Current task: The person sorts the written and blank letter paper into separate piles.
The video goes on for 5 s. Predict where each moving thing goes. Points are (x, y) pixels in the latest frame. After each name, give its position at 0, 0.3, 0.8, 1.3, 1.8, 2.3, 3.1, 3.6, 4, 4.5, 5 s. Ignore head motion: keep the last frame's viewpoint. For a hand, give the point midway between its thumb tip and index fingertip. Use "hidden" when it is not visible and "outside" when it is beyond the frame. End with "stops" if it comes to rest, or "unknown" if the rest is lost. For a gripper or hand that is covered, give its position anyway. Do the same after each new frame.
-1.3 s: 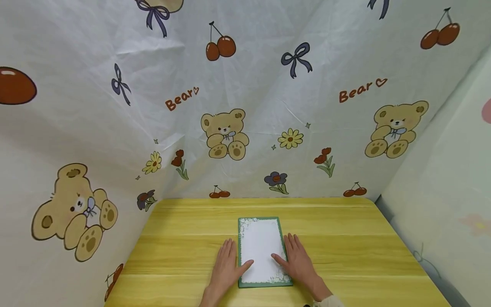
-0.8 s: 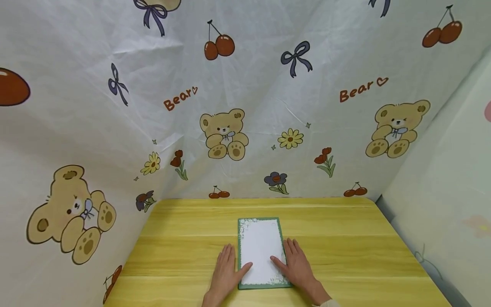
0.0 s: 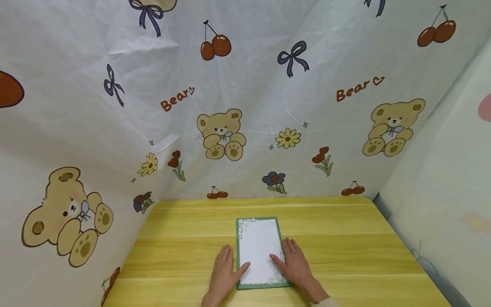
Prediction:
blank green-bordered letter paper: (260, 251) (260, 251) (260, 251) (260, 250) (260, 243) (251, 240) (204, 251) (200, 257) stops
left hand: (242, 258) (244, 258) (247, 259) (242, 253) (240, 251) (229, 246) (180, 257) (177, 264) (181, 270) (190, 263) (241, 248)
right hand: (280, 249) (281, 249) (281, 249) (283, 245) (286, 238) (277, 235) (230, 246) (223, 253) (223, 262) (230, 248) (273, 231)

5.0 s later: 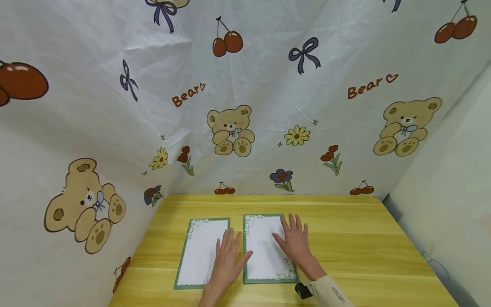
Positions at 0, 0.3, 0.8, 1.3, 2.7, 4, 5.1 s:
written green-bordered letter paper: (268, 246) (268, 246) (268, 246) (268, 246) (309, 232) (328, 251) (330, 250)
left hand: (248, 243) (252, 249) (253, 253) (253, 253) (289, 235) (317, 260) (256, 231)
right hand: (280, 228) (287, 236) (287, 244) (288, 244) (336, 230) (355, 252) (299, 229)

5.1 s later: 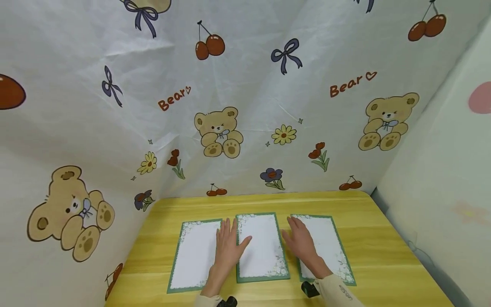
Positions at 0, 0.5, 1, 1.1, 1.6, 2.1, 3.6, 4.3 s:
left hand: (247, 230) (242, 246) (245, 253) (244, 253) (246, 252) (245, 250) (245, 250) (242, 244)
right hand: (289, 226) (278, 236) (280, 242) (279, 243) (280, 241) (280, 240) (280, 241) (280, 234)

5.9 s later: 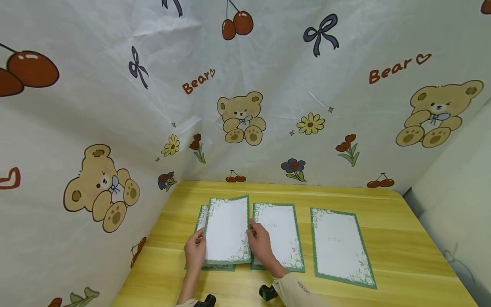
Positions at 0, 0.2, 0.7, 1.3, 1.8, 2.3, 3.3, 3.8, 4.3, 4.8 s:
blank green-bordered letter paper: (228, 229) (223, 232) (218, 237) (216, 238) stops
left hand: (206, 234) (201, 237) (198, 242) (198, 243) (198, 243) (201, 240) (256, 236) (258, 241) stops
right hand: (252, 226) (245, 228) (242, 233) (239, 236) (236, 238) (239, 237) (296, 229) (297, 234) stops

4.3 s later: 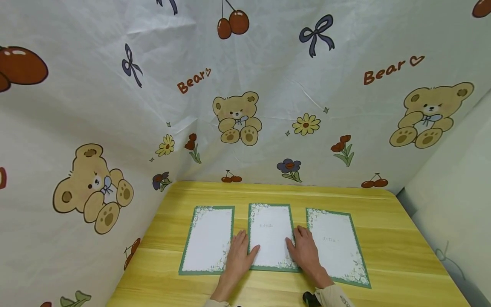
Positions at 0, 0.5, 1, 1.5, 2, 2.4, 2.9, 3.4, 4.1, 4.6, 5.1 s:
written green-bordered letter paper: (272, 236) (272, 236) (271, 235) (274, 228) (284, 225) (300, 228) (322, 235) (325, 241) (327, 243) (333, 244) (331, 244)
left hand: (256, 242) (256, 241) (255, 238) (256, 233) (266, 231) (284, 233) (307, 242) (309, 245) (311, 247) (317, 250) (314, 246)
right hand: (295, 235) (294, 234) (294, 229) (300, 225) (310, 224) (328, 226) (350, 233) (354, 240) (357, 244) (365, 245) (362, 243)

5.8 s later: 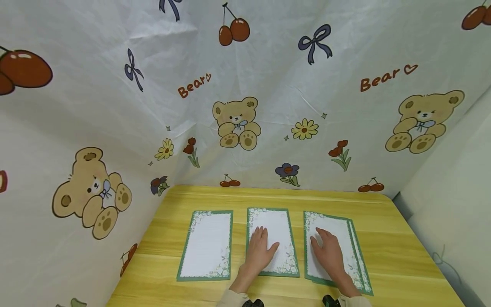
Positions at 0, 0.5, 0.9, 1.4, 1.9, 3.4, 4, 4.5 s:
blank green-bordered letter paper: (271, 240) (271, 240) (271, 240) (271, 240) (263, 240) (230, 237) (214, 244) (210, 246)
left hand: (274, 237) (254, 243) (254, 245) (255, 244) (254, 241) (212, 237) (192, 245) (190, 250)
right hand: (318, 235) (298, 240) (295, 244) (295, 244) (295, 241) (258, 235) (239, 240) (234, 246)

